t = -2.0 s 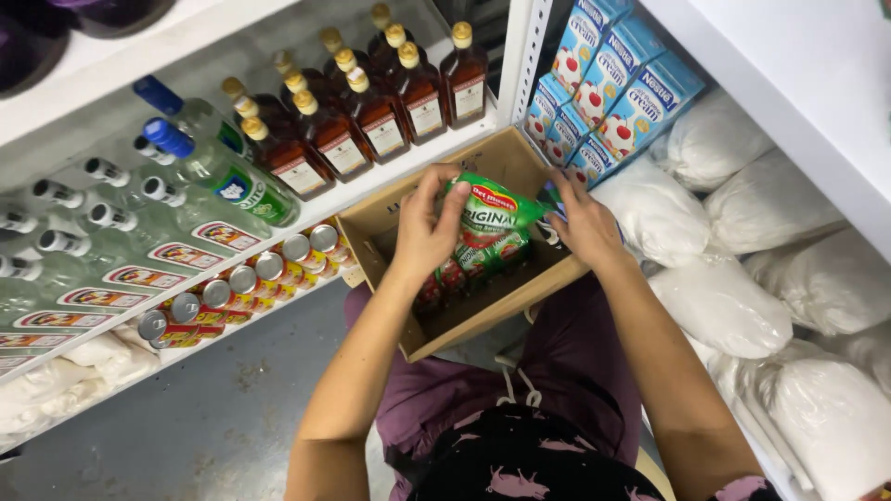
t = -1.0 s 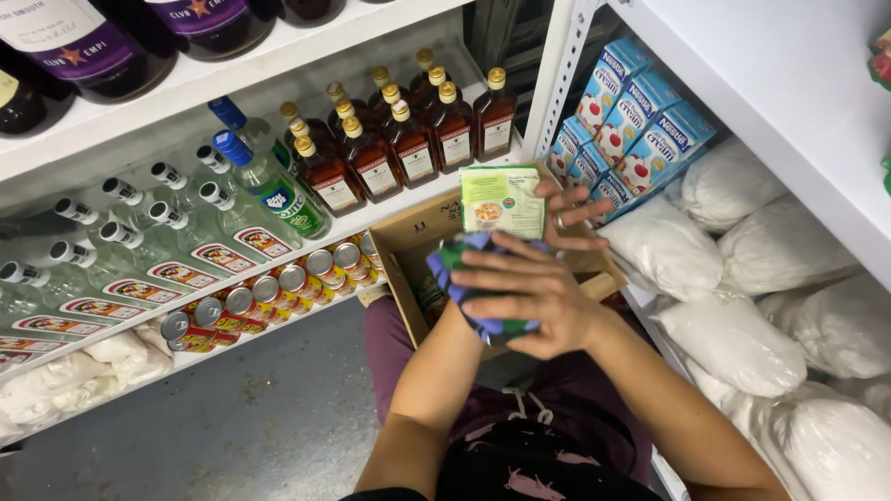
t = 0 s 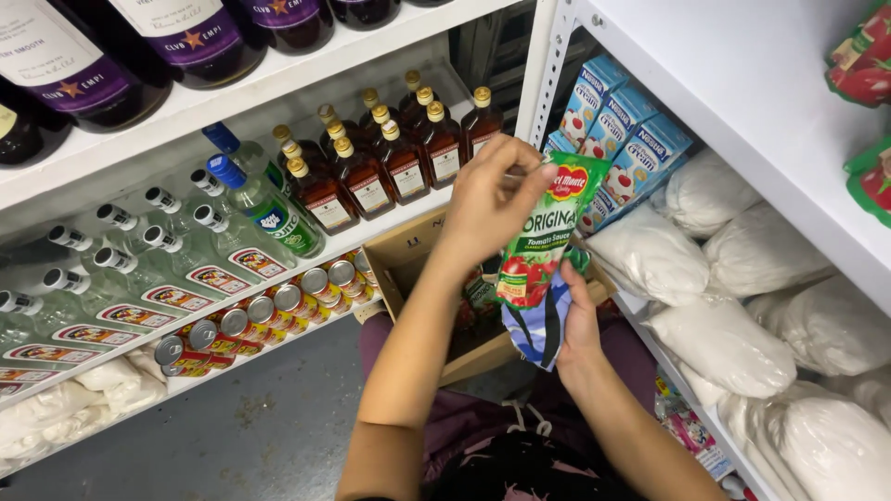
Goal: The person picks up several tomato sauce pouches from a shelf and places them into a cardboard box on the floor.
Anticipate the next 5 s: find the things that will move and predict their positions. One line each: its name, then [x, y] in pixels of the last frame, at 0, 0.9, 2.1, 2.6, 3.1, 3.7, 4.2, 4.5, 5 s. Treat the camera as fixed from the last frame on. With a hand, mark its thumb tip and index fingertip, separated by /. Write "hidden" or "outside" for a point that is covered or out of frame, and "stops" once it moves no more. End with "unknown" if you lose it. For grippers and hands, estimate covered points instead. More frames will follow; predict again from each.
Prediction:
green tomato sauce pouch: [547, 230] [522, 251] [482, 245] [484, 253] [495, 249] [485, 248] [484, 248] [497, 244] [560, 229]
blue, green and black patterned cloth: [540, 317] [517, 235] [596, 235] [562, 246] [562, 253] [587, 252] [556, 235] [559, 236] [577, 230]
left hand: [536, 161]/[530, 164] [472, 219]/[516, 208] [436, 220]/[478, 202] [444, 220]/[484, 205] [454, 221]/[501, 205] [443, 220]/[488, 205] [437, 222]/[487, 202] [447, 214]/[505, 191] [513, 175]/[597, 153]
right hand: [568, 258]/[535, 245] [533, 258]/[521, 211] [595, 220]/[602, 190] [558, 231]/[575, 203] [565, 228]/[561, 210] [598, 217]/[601, 204] [552, 247]/[544, 213] [564, 254]/[550, 225] [587, 129]/[611, 124]

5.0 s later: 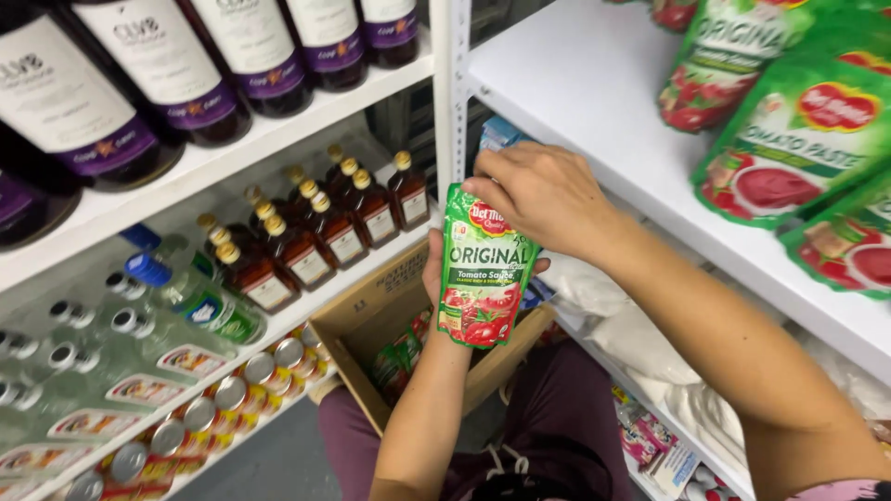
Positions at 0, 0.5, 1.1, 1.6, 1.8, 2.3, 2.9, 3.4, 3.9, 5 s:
green tomato sauce pouch: [484, 267] [621, 56] [678, 70] [676, 79] [675, 81] [683, 79] [698, 78] [647, 139] stops
blue, green and black patterned cloth: [497, 266] [511, 255] [511, 255] [511, 255] [511, 255] [511, 255] [511, 255] [511, 255] [483, 264] [480, 255]
left hand: [426, 229]/[494, 197] [497, 80]/[529, 59] [664, 143]/[627, 63] [674, 157]/[616, 60] [689, 162]/[624, 61] [678, 163]/[625, 77] [659, 168]/[612, 77] [493, 251]/[490, 238] [461, 281]/[459, 271] [487, 338]/[494, 327]
right hand: [472, 183]/[493, 175] outside outside outside outside outside outside [489, 247]/[482, 228] [478, 279]/[492, 236] [484, 279]/[494, 248]

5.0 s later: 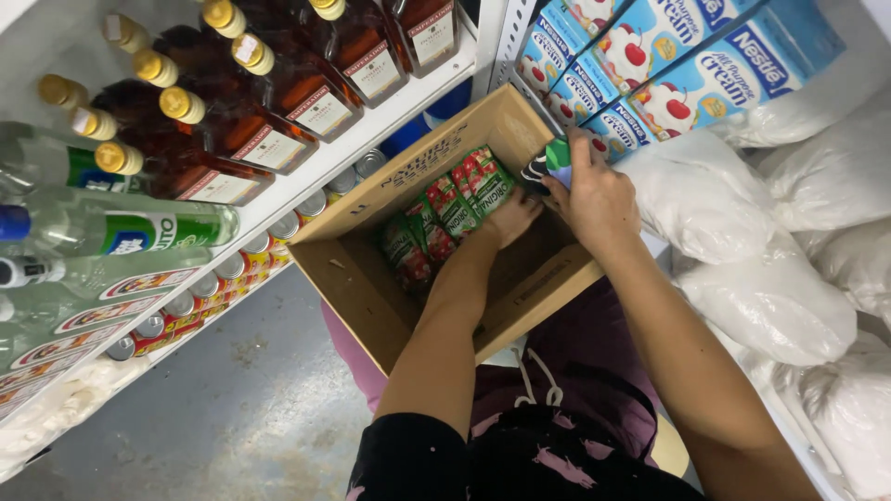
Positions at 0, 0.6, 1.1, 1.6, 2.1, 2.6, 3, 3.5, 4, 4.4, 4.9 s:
green tomato sauce pouch: hidden [499, 224] [492, 242] [490, 264] [515, 207] [519, 259] [554, 247] [581, 299] [535, 235] [517, 257] [471, 267]
blue, green and black patterned cloth: [554, 167] [583, 218] [523, 332] [532, 469] [481, 475] [542, 314] [520, 307] [618, 446] [481, 480] [486, 391] [468, 399]
left hand: [525, 222]/[535, 207] [488, 203]/[478, 190] [485, 251]/[468, 238] [430, 303]/[476, 188] [465, 229]/[509, 199] [460, 262]/[514, 244] [535, 352]/[540, 234] [577, 341]/[593, 227] [469, 255]/[557, 225] [451, 247]/[507, 203] [408, 236]/[477, 215]
right hand: [545, 181]/[573, 131] [565, 178]/[584, 142] [543, 253]/[560, 214] [530, 337]/[559, 296] [483, 447]/[468, 451] [524, 252]/[544, 215] [607, 245]/[557, 212] [660, 348]/[603, 276] [463, 499]/[448, 498] [456, 399]/[452, 358] [470, 426]/[465, 402]

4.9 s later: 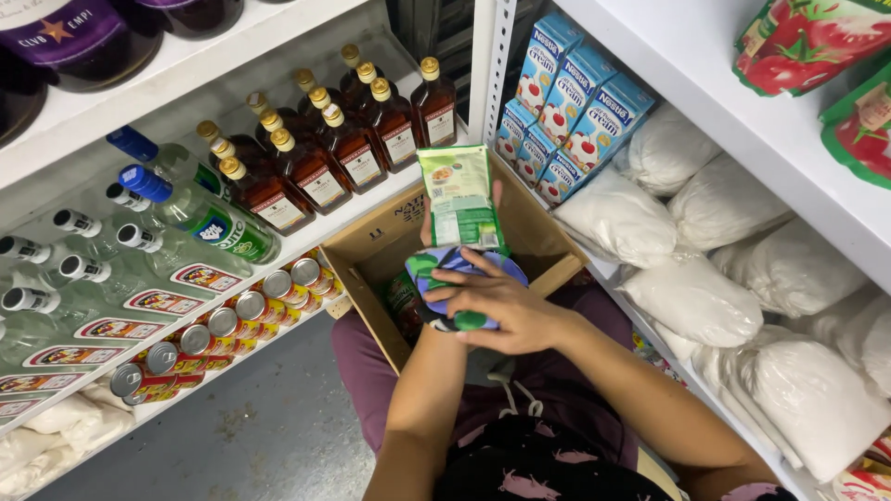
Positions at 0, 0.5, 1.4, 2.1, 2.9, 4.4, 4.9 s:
green tomato sauce pouch: [462, 213] [479, 218] [463, 252] [479, 234] [580, 164] outside outside
blue, green and black patterned cloth: [462, 287] [485, 240] [563, 223] [541, 232] [562, 235] stops
left hand: [423, 198]/[465, 173] [435, 210]/[485, 186] [426, 235]/[465, 211] [444, 213]/[479, 191] [556, 85]/[571, 89] outside outside
right hand: [464, 331]/[460, 310] [472, 285]/[478, 259] [523, 198]/[548, 178] [533, 190]/[545, 166] [667, 165]/[666, 110] outside outside

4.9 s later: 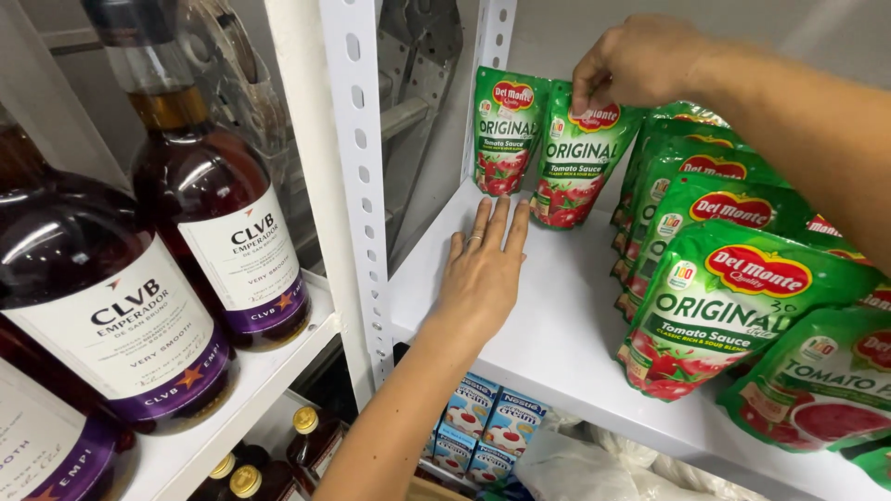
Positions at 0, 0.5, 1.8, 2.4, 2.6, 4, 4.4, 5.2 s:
left hand: [523, 255]/[522, 203] [523, 253]/[524, 205] [521, 251]/[523, 204] [416, 386]/[415, 386] outside outside outside outside
right hand: [599, 109]/[582, 106] [603, 119]/[586, 116] [608, 111]/[589, 107] [346, 425]/[351, 419] outside outside outside outside

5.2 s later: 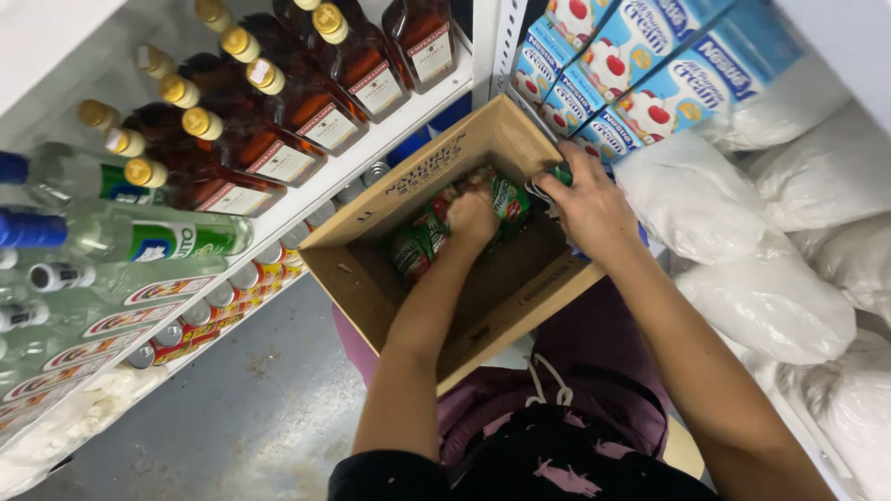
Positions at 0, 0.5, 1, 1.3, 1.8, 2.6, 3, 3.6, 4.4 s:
green tomato sauce pouch: [498, 202] [463, 252] [437, 307] [471, 235] [503, 218] [449, 249] [567, 298] [473, 268] [498, 251]
blue, green and black patterned cloth: [574, 202] [575, 185] [534, 151] [455, 273] [494, 86] [574, 221] [518, 290] [588, 271] [505, 132]
left hand: [485, 212]/[484, 197] [429, 223]/[438, 214] [364, 238]/[369, 190] [413, 196]/[422, 131] [455, 152]/[490, 126] [402, 156]/[427, 152] [519, 218]/[517, 162] [433, 229]/[484, 180] [455, 213]/[491, 196]
right hand: [560, 197]/[536, 179] [565, 212]/[577, 154] [537, 396]/[605, 433] [455, 475]/[419, 455] [476, 228]/[470, 178] [621, 296]/[583, 250] [603, 299]/[523, 267] [592, 323]/[587, 281] [480, 237]/[479, 191]

